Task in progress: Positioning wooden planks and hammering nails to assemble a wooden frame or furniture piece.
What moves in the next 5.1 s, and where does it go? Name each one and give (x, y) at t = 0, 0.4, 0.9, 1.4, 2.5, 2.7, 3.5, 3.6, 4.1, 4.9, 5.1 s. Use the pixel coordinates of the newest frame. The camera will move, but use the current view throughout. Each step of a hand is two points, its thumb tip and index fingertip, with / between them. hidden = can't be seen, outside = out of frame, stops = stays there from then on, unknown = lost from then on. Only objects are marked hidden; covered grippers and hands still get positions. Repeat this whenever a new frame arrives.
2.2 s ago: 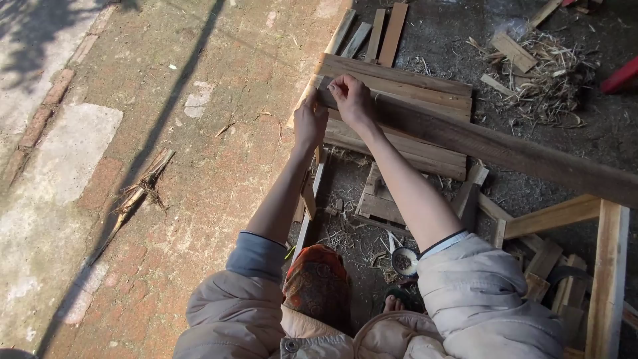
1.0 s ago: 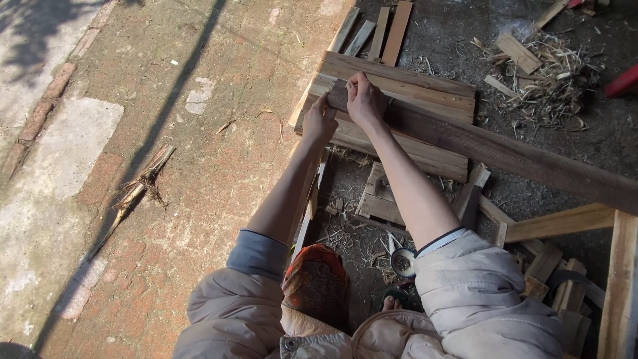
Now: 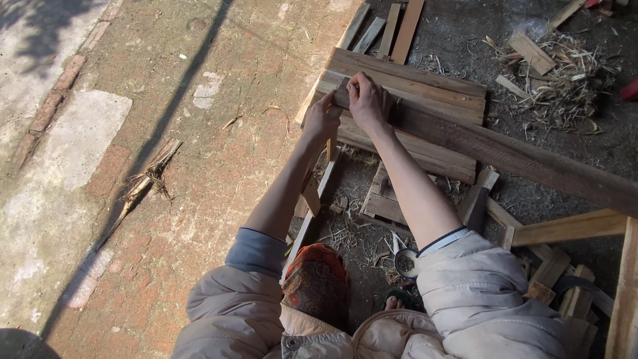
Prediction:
left hand: (339, 118)/(336, 90) (343, 111)/(337, 90) (331, 101)/(332, 91) (334, 102)/(334, 94) (333, 99)/(331, 93) (331, 99)/(329, 92) (337, 93)/(332, 86) (334, 90)/(331, 87) stops
right hand: (351, 86)/(351, 88) (348, 86)/(349, 87) (353, 83)/(353, 84) (349, 83)/(351, 84) (342, 85)/(343, 87) (341, 86)/(342, 88) (337, 90)/(334, 92) (339, 94)/(332, 91) (339, 96)/(335, 91) stops

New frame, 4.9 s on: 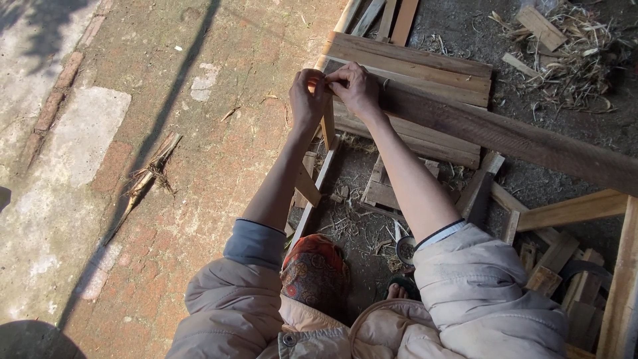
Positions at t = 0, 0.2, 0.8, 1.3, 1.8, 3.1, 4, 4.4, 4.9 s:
claw hammer with black handle: hidden hidden hidden hidden hidden (402, 191) (370, 208) (366, 136) (352, 128)
right hand: (330, 85)/(328, 83) (332, 83)/(328, 83) (334, 81)/(328, 82) (334, 80)/(330, 80) (343, 72)/(335, 69) (406, 214)/(417, 208) (363, 213)/(367, 221) (360, 162)/(358, 156) (346, 141)/(346, 139)

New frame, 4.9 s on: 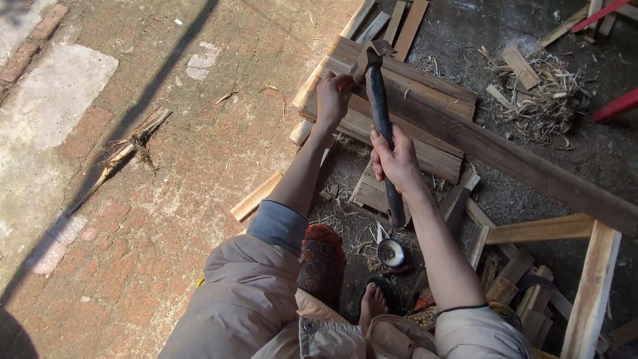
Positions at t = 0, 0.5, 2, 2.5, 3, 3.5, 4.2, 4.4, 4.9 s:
left hand: (353, 83)/(355, 78) (352, 84)/(355, 78) (349, 84)/(351, 77) (347, 82)/(347, 81) (346, 83)/(345, 83) stops
right hand: (375, 132)/(373, 132) (374, 128)/(371, 129) (375, 131)/(373, 134) (373, 134)/(372, 134) (372, 131)/(369, 132) (384, 118)/(378, 122) (380, 118)/(374, 126) (373, 120)/(370, 128) (378, 116)/(373, 127)

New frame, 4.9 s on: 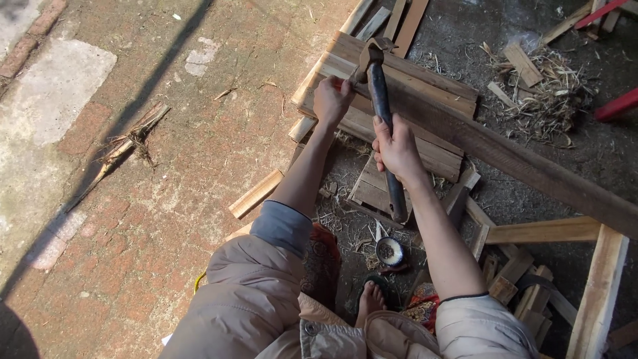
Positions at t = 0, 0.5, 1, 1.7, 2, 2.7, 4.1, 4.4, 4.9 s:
long dark wooden plank: (494, 149) (494, 149) (494, 149) (494, 149) (494, 149) (494, 149) (475, 151) (421, 151) (398, 122)
claw hammer with black handle: (383, 119) (390, 114) (393, 104) (380, 120) (382, 121) (408, 96) (388, 120) (387, 125) (417, 124)
left hand: (347, 84)/(345, 86) (347, 83)/(345, 85) (348, 84)/(346, 85) (350, 84)/(348, 86) (351, 84)/(349, 85) (349, 83)/(347, 85) (350, 83)/(346, 84) (352, 79)/(347, 84) (354, 78)/(354, 75)
right hand: (380, 117)/(374, 128) (385, 116)/(380, 123) (389, 111)/(383, 118) (379, 119)/(374, 129) (377, 122)/(374, 131) (402, 100)/(394, 105) (382, 122)/(375, 129) (379, 125)/(377, 134) (404, 129)/(402, 131)

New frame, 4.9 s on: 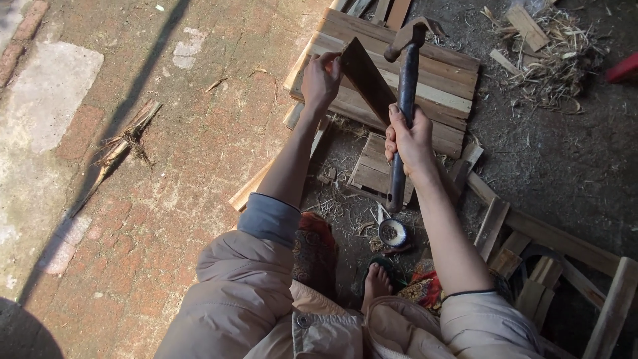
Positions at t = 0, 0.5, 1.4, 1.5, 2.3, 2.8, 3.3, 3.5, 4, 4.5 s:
long dark wooden plank: (384, 102) (424, 131) (442, 128) (436, 131) (397, 116) (430, 131) (472, 134) (476, 135) (484, 134) (487, 135)
claw hammer with black handle: (406, 102) (519, 189) (482, 273) (479, 281) stops
light wooden leg frame: (317, 143) (315, 156) (323, 150) (318, 153) (302, 153) (299, 156) (299, 150) (298, 153) (297, 162) (287, 155)
left hand: (340, 59)/(340, 56) (340, 59)/(340, 58) (338, 57)/(342, 55) (338, 60)/(339, 60) (319, 58)/(322, 63) (312, 62)/(317, 57) (332, 72)/(317, 53) (329, 72)/(320, 55) (321, 83)/(313, 48) (317, 89)/(333, 56)
right hand: (391, 108)/(390, 111) (501, 196)/(503, 197) (440, 269)/(459, 269) (437, 263)/(460, 262) (430, 183)/(419, 184) (484, 169)/(478, 165) (531, 164)/(528, 161) (534, 162)/(532, 160) (544, 161)/(548, 166) (545, 162)/(564, 157)

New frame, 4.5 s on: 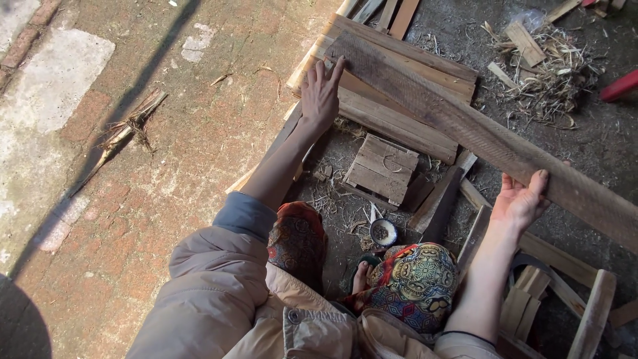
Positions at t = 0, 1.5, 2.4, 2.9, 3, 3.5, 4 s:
long dark wooden plank: (488, 140) (481, 144) (479, 141) (466, 130) (470, 129) (466, 115) (459, 120)
light wooden leg frame: (536, 291) (536, 291) (536, 291) (536, 291) (536, 291) (536, 291) (585, 326)
light wooden leg frame: (291, 150) (310, 152) (308, 155) (313, 148) (312, 146) (316, 141) (320, 144)
left hand: (324, 86)/(342, 54) (343, 70)/(348, 36) (333, 62)/(329, 33) (339, 59)/(331, 29) (343, 53)/(332, 25) (342, 43)/(336, 27) (334, 54)/(336, 29)
right hand: (545, 171)/(565, 168) (540, 176)/(546, 174) (551, 180)/(538, 175) (536, 221)/(535, 208) (512, 240)/(517, 233) (478, 330)/(488, 334) outside

